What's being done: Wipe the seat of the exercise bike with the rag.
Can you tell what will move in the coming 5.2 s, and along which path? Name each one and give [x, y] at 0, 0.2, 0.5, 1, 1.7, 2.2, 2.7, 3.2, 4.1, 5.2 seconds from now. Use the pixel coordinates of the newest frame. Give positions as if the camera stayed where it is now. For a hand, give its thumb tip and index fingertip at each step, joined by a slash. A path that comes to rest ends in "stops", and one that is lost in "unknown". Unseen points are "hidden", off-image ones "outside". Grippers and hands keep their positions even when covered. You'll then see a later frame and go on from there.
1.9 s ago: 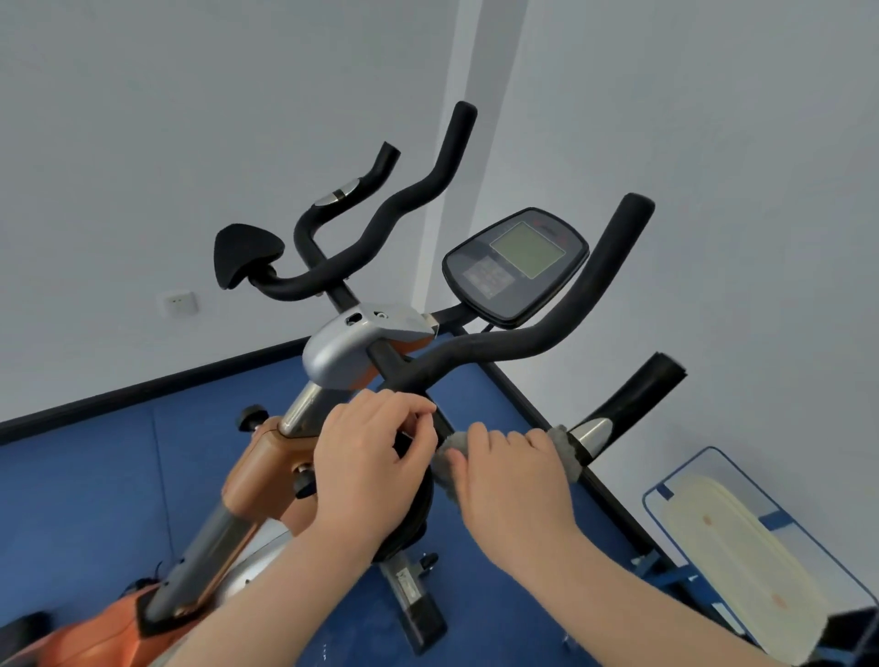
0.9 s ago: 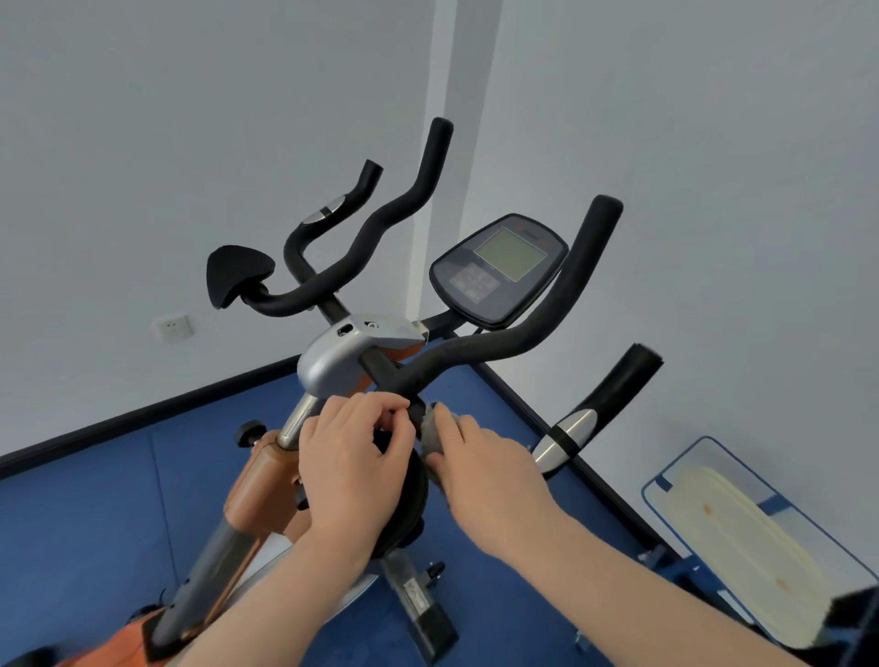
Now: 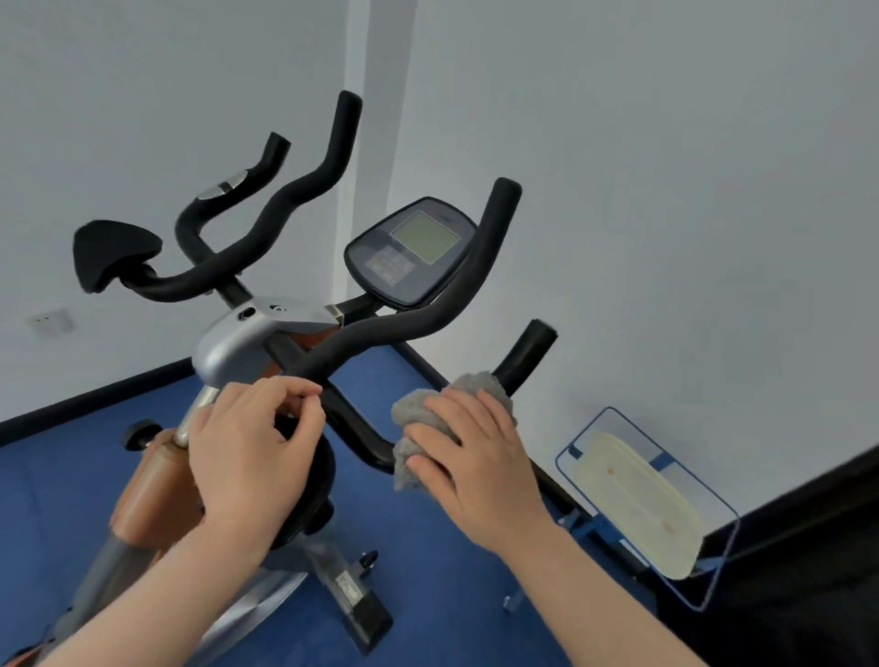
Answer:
gray rag: [442, 419] [481, 382] [504, 356] [509, 330] [520, 329] [505, 342] [499, 344] [551, 322] [522, 403] [525, 377]
left hand: [304, 399]/[320, 396] [351, 383]/[366, 382] [429, 381]/[445, 379] [447, 383]/[436, 425] [452, 386]/[444, 423] [460, 387]/[444, 425] [462, 387]/[442, 424] [447, 399]/[444, 427] [473, 413]/[458, 422] [465, 411]/[449, 422]
right hand: [414, 448]/[412, 436] [468, 401]/[458, 385] [498, 370]/[491, 356] [525, 313]/[510, 301] [520, 321]/[507, 327] [498, 313]/[496, 323] [493, 312]/[497, 330] [565, 308]/[560, 304] [517, 385]/[525, 385] [512, 383]/[514, 353]

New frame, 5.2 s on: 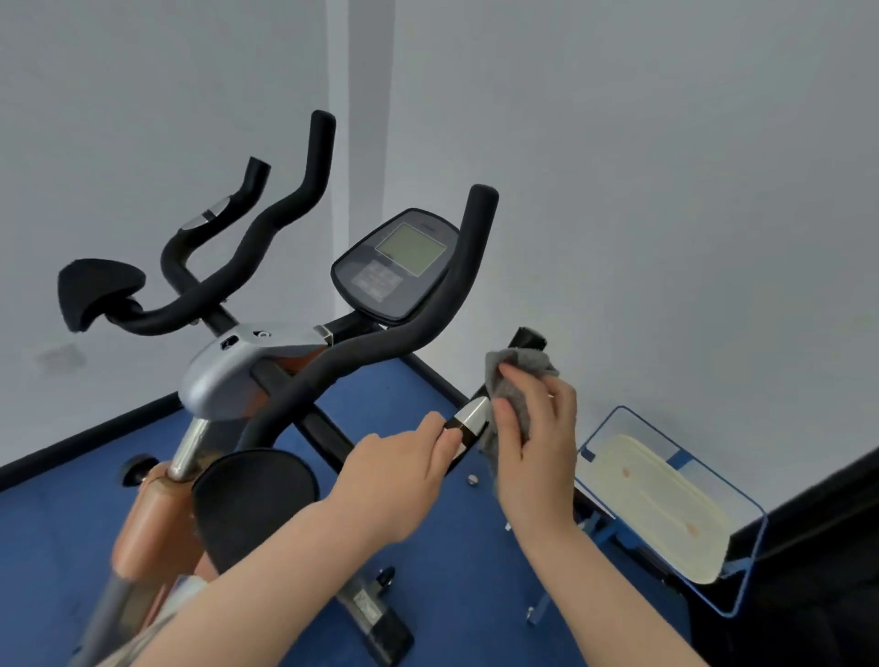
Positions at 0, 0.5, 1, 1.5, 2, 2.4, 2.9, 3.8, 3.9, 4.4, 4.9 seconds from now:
gray rag: [514, 389] [528, 364] [502, 375] [495, 368] [486, 390] [475, 393] [480, 383] [406, 462] [397, 455] [343, 470] [321, 443]
left hand: [454, 429]/[439, 442] [440, 422]/[423, 465] [447, 428]/[436, 439] [458, 455]/[432, 447] [432, 454]/[447, 427] [450, 448]/[433, 442] [456, 452]/[429, 458] [299, 440]/[310, 465] [302, 436]/[314, 460] [281, 446]/[299, 471] [280, 444]/[295, 470]
right hand: [500, 396]/[501, 365] [516, 354]/[532, 342] [480, 392]/[488, 378] [481, 384]/[485, 366] [468, 400]/[464, 386] [467, 401]/[462, 383] [482, 385]/[478, 365] [414, 491]/[391, 449] [372, 483]/[368, 442] [341, 492]/[332, 426] [313, 453]/[303, 405]

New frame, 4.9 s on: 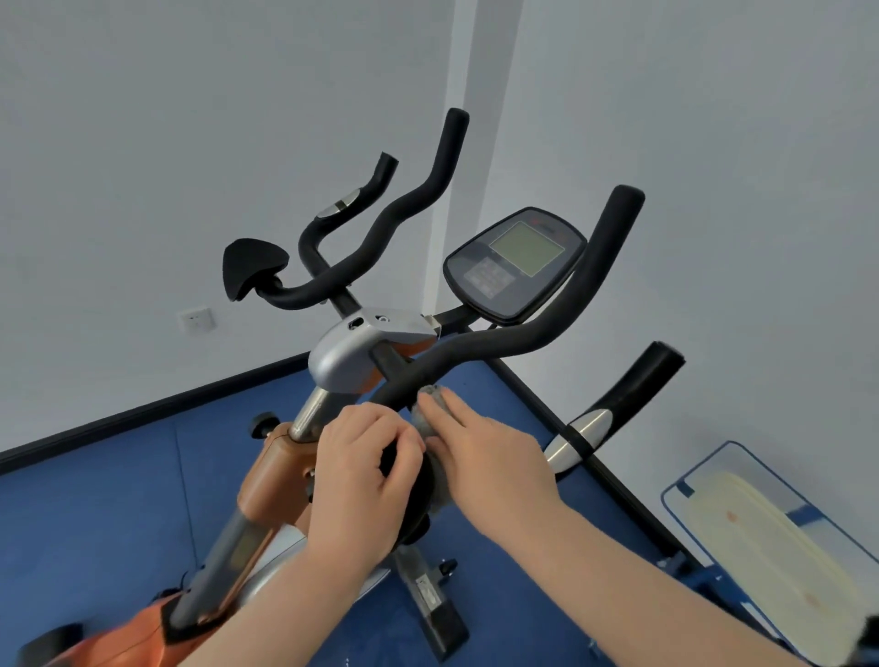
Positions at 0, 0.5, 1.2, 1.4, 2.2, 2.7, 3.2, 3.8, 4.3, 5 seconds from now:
gray rag: [434, 430] [462, 456] [575, 438] [599, 412] [648, 374] [637, 381] [644, 370] [658, 369] [640, 389] [551, 440]
left hand: [405, 425]/[415, 452] [409, 434]/[416, 462] [550, 401]/[563, 415] [544, 413]/[555, 430] [567, 423]/[581, 426] [564, 431]/[556, 435] [563, 432]/[552, 442] [564, 431]/[565, 441] [556, 435]/[565, 429] [438, 398]/[452, 405]
right hand: [427, 438]/[421, 391] [472, 486]/[458, 437] [575, 446]/[587, 393] [565, 434]/[618, 389] [665, 369]/[734, 339] [628, 310]/[615, 351] [665, 324]/[651, 313] [646, 388]/[709, 352] [629, 410]/[652, 362] [555, 430]/[551, 430]

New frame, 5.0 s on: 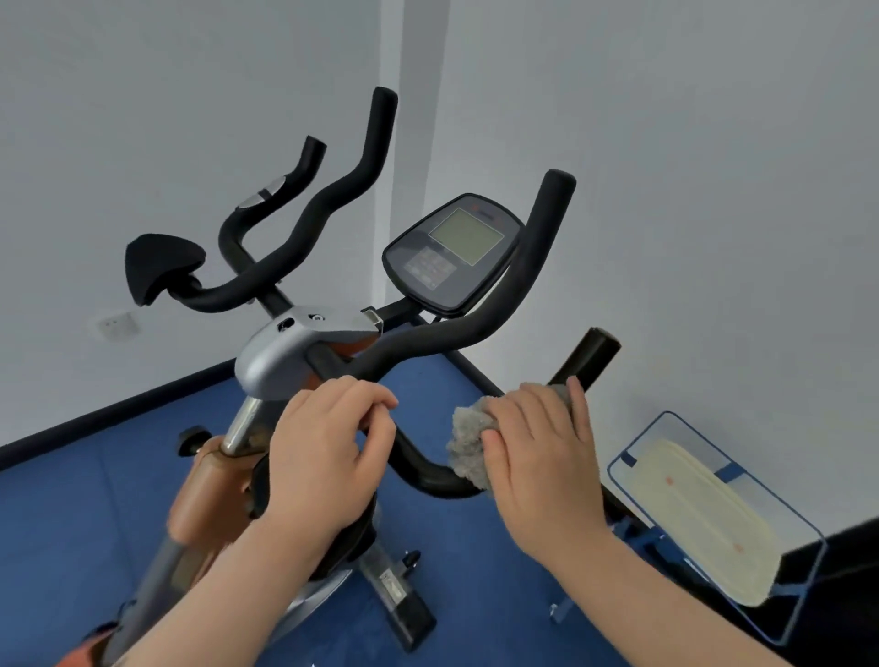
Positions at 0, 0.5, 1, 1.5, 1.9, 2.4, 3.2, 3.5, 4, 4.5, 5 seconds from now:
gray rag: [494, 433] [395, 441] [377, 431] [371, 429] [451, 460] [461, 473] [408, 379] [372, 374] [357, 356] [362, 358] [328, 381]
left hand: [373, 402]/[390, 408] [348, 410]/[361, 412] [326, 415]/[346, 412] [323, 412]/[346, 408] [308, 426]/[328, 418] [301, 429]/[324, 426] [278, 428]/[287, 464] [283, 426]/[295, 447] [293, 422]/[299, 442] [291, 428]/[283, 449] [288, 423]/[280, 447]
right hand: [497, 424]/[494, 423] [384, 432]/[408, 426] [370, 432]/[375, 376] [366, 408]/[384, 406] [438, 467]/[449, 468] [458, 485]/[446, 450] [399, 322]/[401, 316] [358, 399]/[349, 341] [348, 371]/[344, 341] [355, 355]/[342, 313] [328, 404]/[306, 387]

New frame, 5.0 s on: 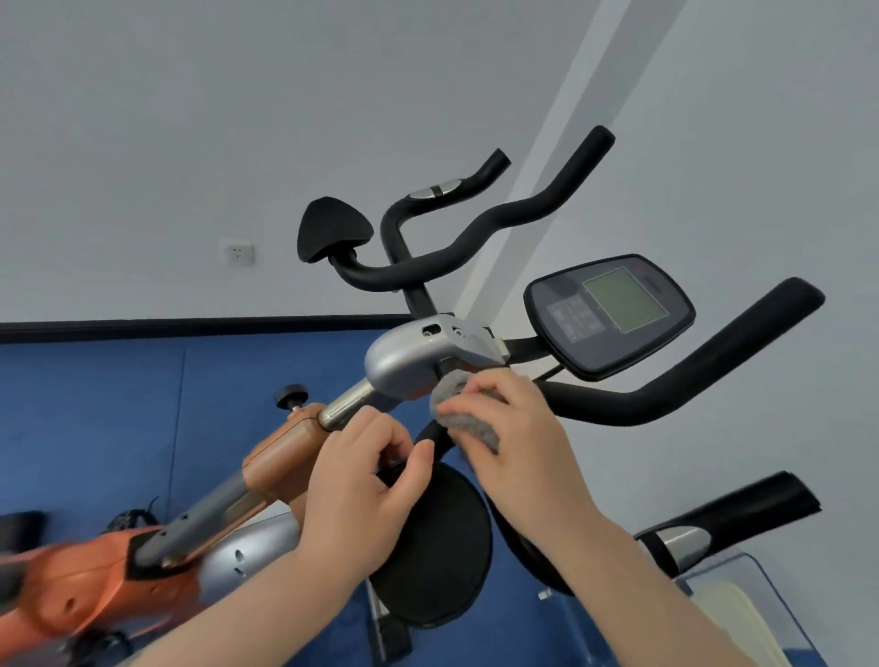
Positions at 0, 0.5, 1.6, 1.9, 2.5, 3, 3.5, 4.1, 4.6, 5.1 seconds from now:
gray rag: [466, 408] [439, 417] [522, 409] [563, 430] [592, 418] [524, 391] [487, 411] [457, 427] [571, 390] [552, 405]
left hand: [425, 441]/[409, 461] [423, 443]/[415, 458] [488, 415]/[503, 376] [533, 418]/[535, 398] [546, 423]/[555, 396] [446, 413]/[462, 411] [441, 427]/[453, 423] [421, 430]/[416, 467] [431, 424]/[428, 456] [504, 380]/[525, 382]
right hand: [457, 431]/[443, 406] [431, 417]/[411, 386] [505, 417]/[500, 369] [563, 407]/[553, 374] [590, 388]/[612, 356] [477, 405]/[510, 367] [497, 434]/[481, 393] [474, 444]/[446, 408] [577, 375]/[581, 333] [549, 429]/[551, 383]

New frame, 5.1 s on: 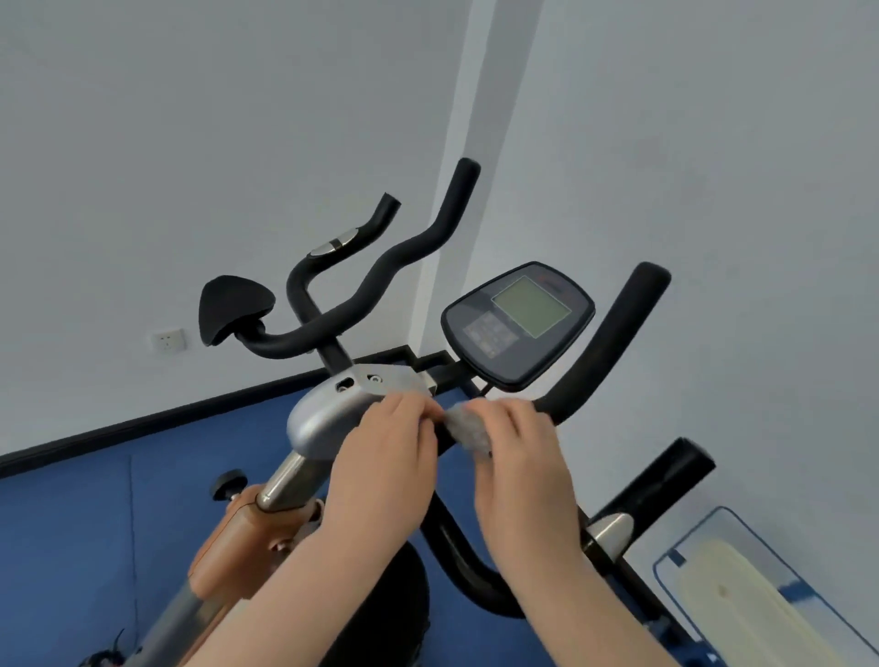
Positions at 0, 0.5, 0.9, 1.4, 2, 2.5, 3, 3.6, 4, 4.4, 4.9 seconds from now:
gray rag: [470, 429] [531, 433] [576, 418] [490, 430] [439, 426] [454, 440] [430, 431] [388, 445] [384, 470] [420, 460] [572, 400]
left hand: [419, 416]/[440, 413] [423, 426]/[452, 418] [436, 410]/[468, 404] [420, 432]/[447, 422] [370, 486]/[375, 485] [369, 497]/[374, 499] [367, 499]/[369, 501] [379, 528]/[352, 525] [328, 517]/[351, 531] [354, 495]/[369, 503] [464, 395]/[483, 398]
right hand: [473, 453]/[464, 408] [549, 411]/[545, 376] [590, 400]/[587, 360] [510, 452]/[484, 403] [457, 447]/[429, 410] [437, 445]/[422, 416] [423, 450]/[413, 415] [383, 453]/[358, 423] [372, 484]/[343, 455] [419, 463]/[395, 430] [575, 398]/[571, 356]

